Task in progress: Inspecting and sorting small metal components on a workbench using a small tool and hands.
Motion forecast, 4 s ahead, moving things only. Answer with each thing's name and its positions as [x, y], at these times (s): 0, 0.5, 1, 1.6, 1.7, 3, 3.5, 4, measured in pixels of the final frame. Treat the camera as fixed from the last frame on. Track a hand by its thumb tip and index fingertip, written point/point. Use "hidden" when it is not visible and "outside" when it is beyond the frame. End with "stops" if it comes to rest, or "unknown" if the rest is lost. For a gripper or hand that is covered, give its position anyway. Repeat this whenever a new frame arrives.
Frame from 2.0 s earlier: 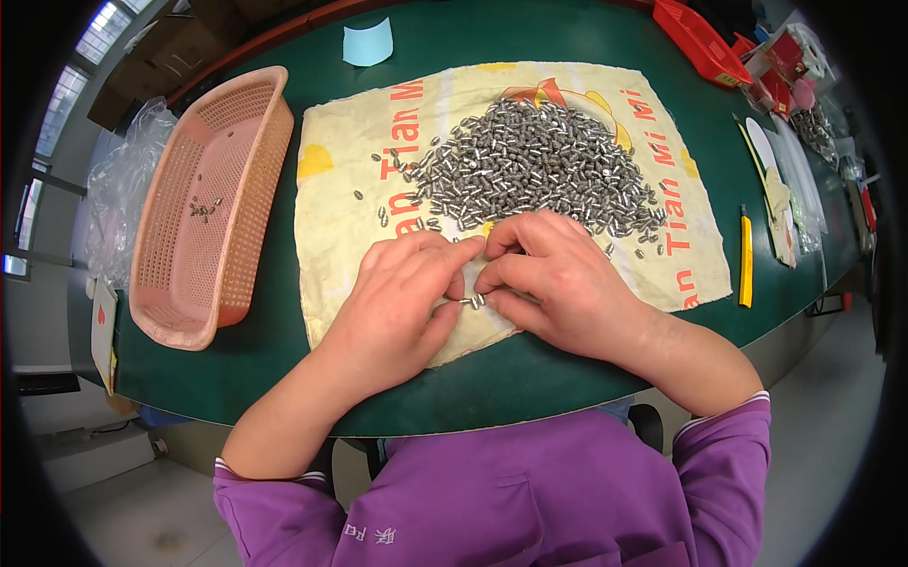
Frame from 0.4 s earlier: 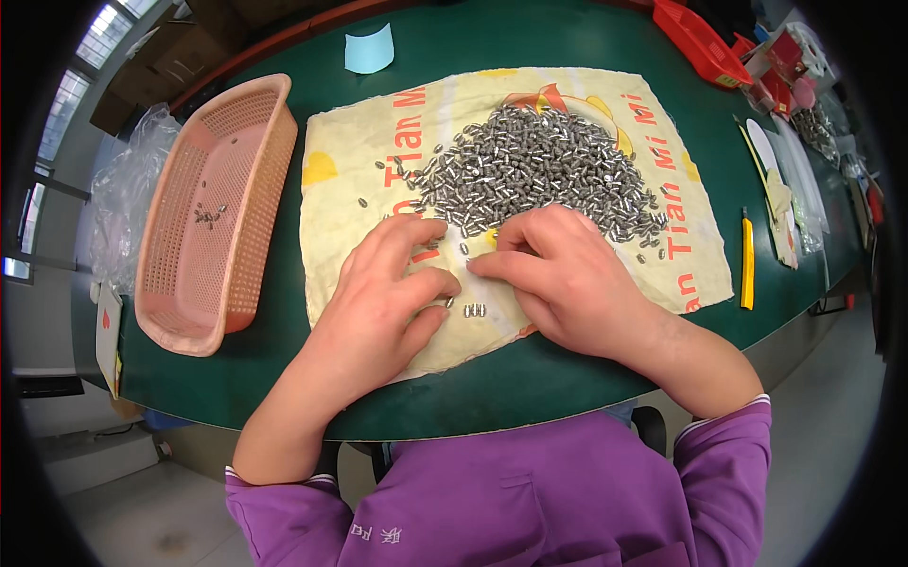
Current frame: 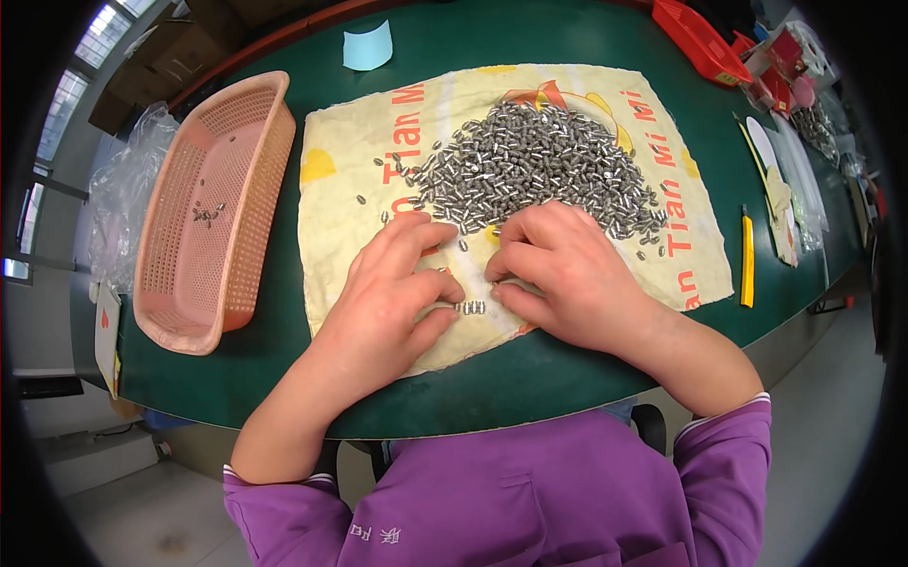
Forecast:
left hand: [437, 313]/[448, 294] [445, 322]/[443, 297] [443, 322]/[432, 308] [443, 322]/[455, 293] [445, 321]/[446, 297] [443, 326]/[435, 307] [448, 331]/[447, 310] [457, 327]/[472, 283]
right hand: [506, 288]/[505, 274] [518, 295]/[508, 291] [520, 293]/[511, 298] [508, 300]/[504, 296] [508, 300]/[506, 295] [513, 294]/[506, 286] [519, 292]/[512, 284] [513, 322]/[511, 299]

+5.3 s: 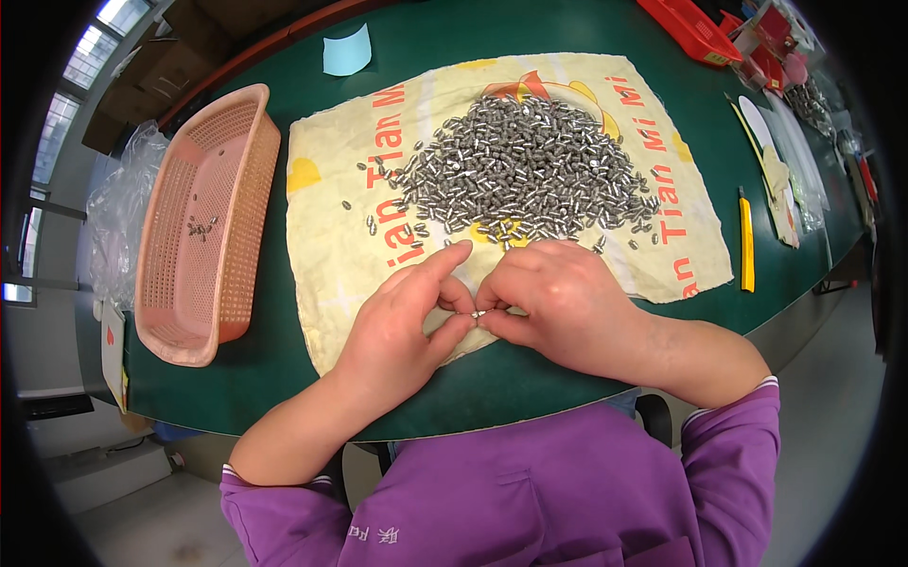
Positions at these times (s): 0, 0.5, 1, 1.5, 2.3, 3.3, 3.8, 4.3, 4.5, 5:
left hand: [461, 320]/[468, 241] [461, 325]/[474, 238] [457, 319]/[467, 234] [458, 321]/[467, 235] [439, 322]/[446, 227] [441, 321]/[450, 232] [449, 329]/[455, 236] [440, 316]/[445, 271] [450, 336]/[446, 313] [468, 333]/[481, 293]
right hand: [492, 323]/[503, 306] [496, 326]/[502, 305] [494, 317]/[498, 300] [504, 314]/[521, 307] [519, 330]/[508, 317] [517, 337]/[489, 313] [515, 334]/[492, 311] [548, 354]/[526, 322] [531, 356]/[514, 318] [526, 349]/[511, 317]

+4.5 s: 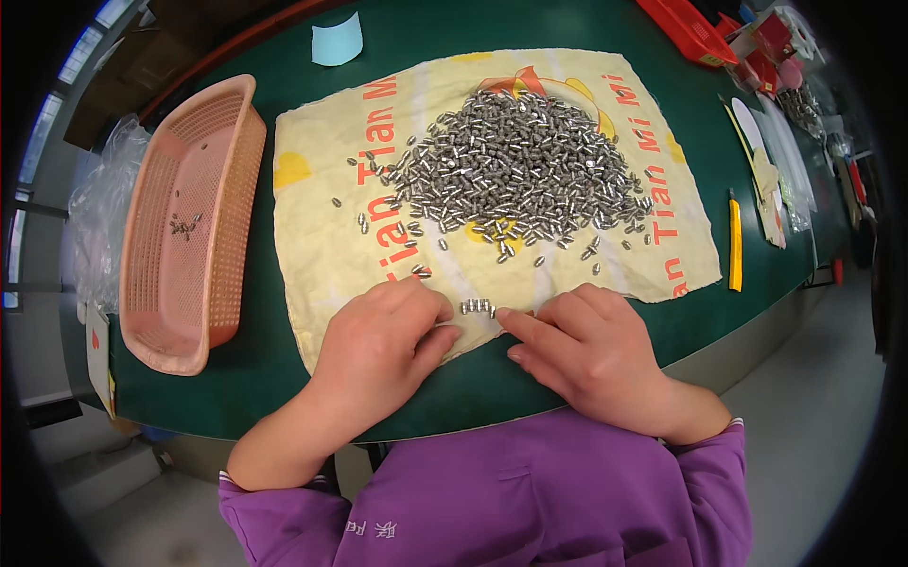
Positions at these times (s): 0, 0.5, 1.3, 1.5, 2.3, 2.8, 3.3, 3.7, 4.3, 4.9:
left hand: [444, 335]/[441, 312] [462, 331]/[476, 292] [457, 329]/[462, 292] [451, 326]/[447, 300] [443, 329]/[433, 316] [444, 330]/[434, 317] [447, 330]/[436, 316] [448, 331]/[440, 313] [453, 334]/[451, 312] [463, 327]/[458, 295]
right hand: [525, 354]/[509, 318] [520, 348]/[507, 317] [516, 341]/[504, 307] [515, 345]/[499, 309] [505, 353]/[483, 317] [509, 351]/[487, 313] [519, 349]/[489, 311] [520, 341]/[495, 305] [516, 339]/[500, 299] [510, 349]/[489, 310]

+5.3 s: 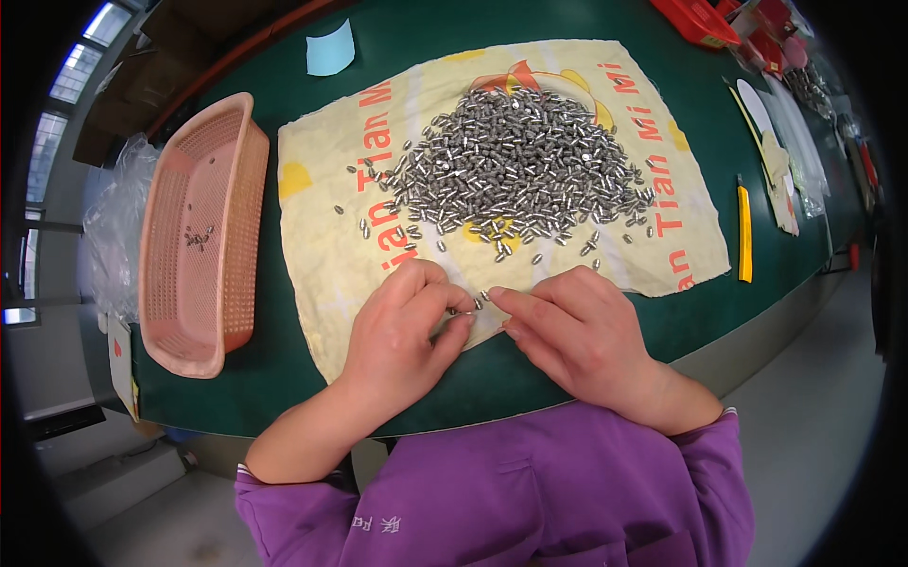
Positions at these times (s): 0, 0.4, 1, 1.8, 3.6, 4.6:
small black plastic tray: hidden hidden hidden hidden [274, 63] [316, 76]
left hand: [459, 320]/[460, 302] [460, 323]/[458, 304] [404, 297]/[410, 270] outside [251, 372]/[241, 390] [318, 365]/[302, 356]
right hand: [522, 334]/[499, 292] [521, 334]/[499, 294] [478, 317]/[479, 304] [645, 142]/[649, 139] [308, 66]/[313, 59] [514, 232]/[504, 217]

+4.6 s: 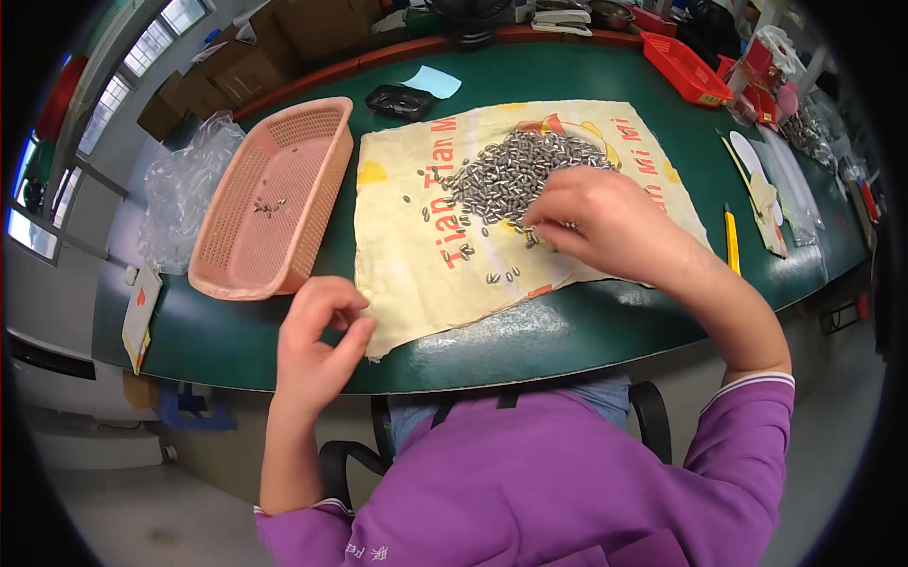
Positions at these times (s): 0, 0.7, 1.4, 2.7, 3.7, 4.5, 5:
small bunch of silver metal pellets: [502, 276] [502, 282] [500, 282] [501, 289] [502, 292] [465, 232] [439, 211]
left hand: [363, 323]/[353, 307] [483, 296]/[504, 245] [485, 303]/[497, 232] [489, 307]/[499, 237] [496, 314]/[510, 259] [458, 232]/[470, 223] [422, 202]/[438, 203]
right hand: [541, 226]/[534, 216] [526, 292]/[523, 276] [523, 290]/[523, 279] [517, 307]/[520, 288] [534, 266]/[525, 248] stops

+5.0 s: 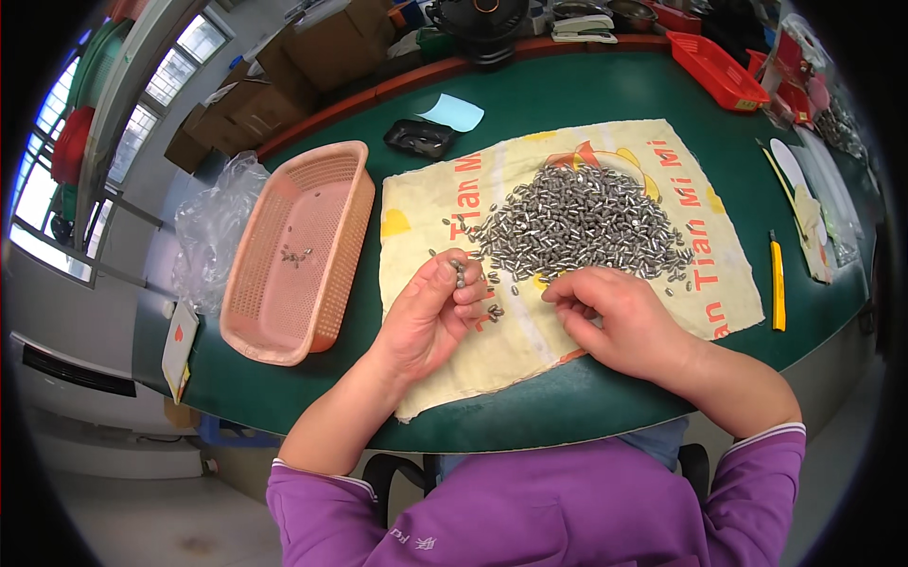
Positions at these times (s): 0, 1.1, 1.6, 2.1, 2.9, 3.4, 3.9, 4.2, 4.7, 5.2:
small bunch of silver metal pellets: [460, 272] [168, 261] [235, 261] [232, 263] [241, 262] [238, 263] [237, 265] [242, 261] [236, 273] [238, 266]
left hand: [443, 260]/[461, 258] [164, 267]/[165, 260] [221, 251]/[226, 243] [219, 245]/[228, 241] [250, 242]/[251, 238] [248, 242]/[247, 240] [245, 243]/[246, 234] [245, 241]/[253, 227] [220, 253]/[231, 241] [219, 250]/[230, 237]
right hand: [565, 312]/[557, 299] [357, 250]/[336, 244] [325, 246]/[320, 242] [313, 240]/[313, 232] [253, 243]/[226, 234] [249, 238]/[231, 209] [244, 239]/[220, 203] [249, 241]/[210, 210] [302, 190]/[301, 193] [304, 214]/[301, 209]

